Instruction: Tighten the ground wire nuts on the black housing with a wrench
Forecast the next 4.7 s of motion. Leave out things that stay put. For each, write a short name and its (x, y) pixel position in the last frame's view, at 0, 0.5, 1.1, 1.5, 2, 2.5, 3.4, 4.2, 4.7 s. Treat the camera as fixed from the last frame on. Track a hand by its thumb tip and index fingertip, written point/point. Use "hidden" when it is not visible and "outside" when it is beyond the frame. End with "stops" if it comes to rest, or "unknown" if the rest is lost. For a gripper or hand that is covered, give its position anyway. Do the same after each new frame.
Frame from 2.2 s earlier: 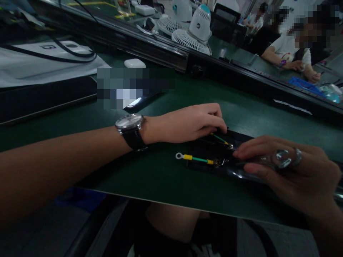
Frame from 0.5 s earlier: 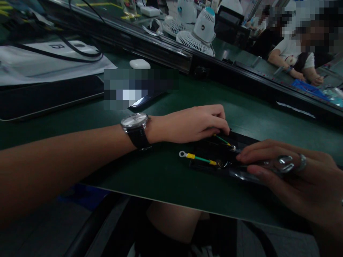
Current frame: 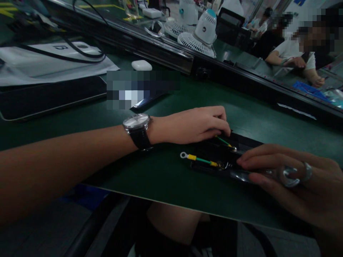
silver open-end wrench: (264, 171) (262, 172) (266, 162) (266, 159) (266, 160) (264, 160) (266, 158) (260, 168) (266, 164)
right hand: (247, 180)/(244, 171) (250, 181)/(242, 172) (257, 174)/(251, 164) (250, 172)/(246, 161) (246, 170)/(242, 161) (242, 169)/(241, 162) (245, 167)/(248, 157) (241, 175)/(240, 166) (248, 172)/(250, 164)

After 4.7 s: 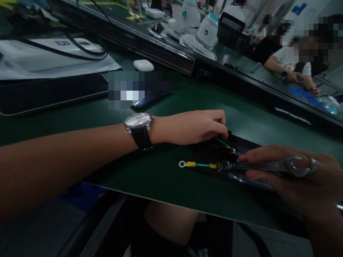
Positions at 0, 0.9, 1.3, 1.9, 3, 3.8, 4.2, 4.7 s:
silver open-end wrench: (264, 166) (271, 168) (263, 170) (264, 165) (266, 163) (260, 171) (258, 173) (266, 167)
right hand: (246, 174)/(249, 165) (252, 173)/(251, 168) (245, 181)/(249, 167) (248, 173)/(248, 163) (249, 173)/(255, 163) (242, 179)/(246, 168) (242, 180)/(243, 168) (249, 177)/(252, 165)

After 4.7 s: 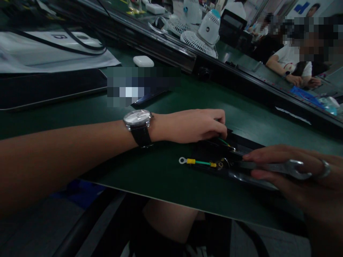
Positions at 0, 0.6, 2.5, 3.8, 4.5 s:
right hand: (249, 176)/(253, 164) (246, 172)/(251, 163) (252, 169)/(258, 158) (264, 172)/(262, 167) (251, 175)/(250, 171)

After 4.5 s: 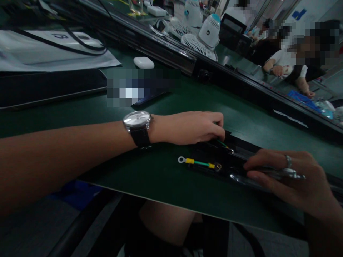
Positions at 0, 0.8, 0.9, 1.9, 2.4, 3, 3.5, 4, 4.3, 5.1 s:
silver open-end wrench: (271, 171) (268, 165) (268, 165) (265, 170) (273, 172) (261, 175) (271, 173) (267, 173) (262, 179) (265, 175)
right hand: (249, 177)/(248, 174) (248, 169)/(243, 168) (246, 173)/(242, 171) (244, 174)/(240, 170) (253, 175)/(246, 173) (243, 178)/(238, 172) (253, 175)/(248, 172) (244, 176)/(245, 172) (244, 181)/(241, 177) (247, 178)/(246, 174)

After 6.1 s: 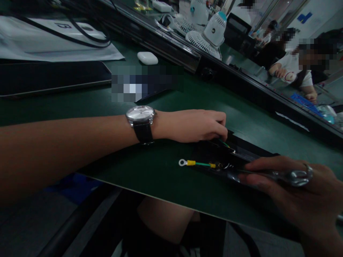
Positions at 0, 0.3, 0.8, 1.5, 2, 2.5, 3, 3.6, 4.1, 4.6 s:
silver open-end wrench: (265, 173) (267, 172) (267, 180) (269, 167) (265, 161) (267, 170) (269, 171) (269, 168) (264, 171) (264, 168)
right hand: (244, 178)/(248, 170) (247, 175)/(251, 171) (249, 182)/(249, 179) (254, 169)/(252, 172) (245, 172)/(245, 166) (243, 173)/(243, 168) (249, 176)/(244, 170) (247, 175)/(246, 167) (245, 176)/(242, 169) (251, 174)/(240, 169)

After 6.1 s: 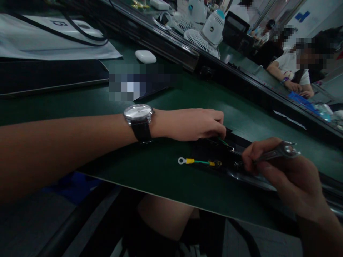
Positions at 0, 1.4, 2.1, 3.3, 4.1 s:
silver open-end wrench: (267, 156) (270, 150) (258, 160) (264, 160) (259, 159)
right hand: (257, 162)/(251, 161) (253, 156)/(253, 152) (244, 165)/(237, 163) (249, 165)/(245, 161) (250, 165)/(241, 164)

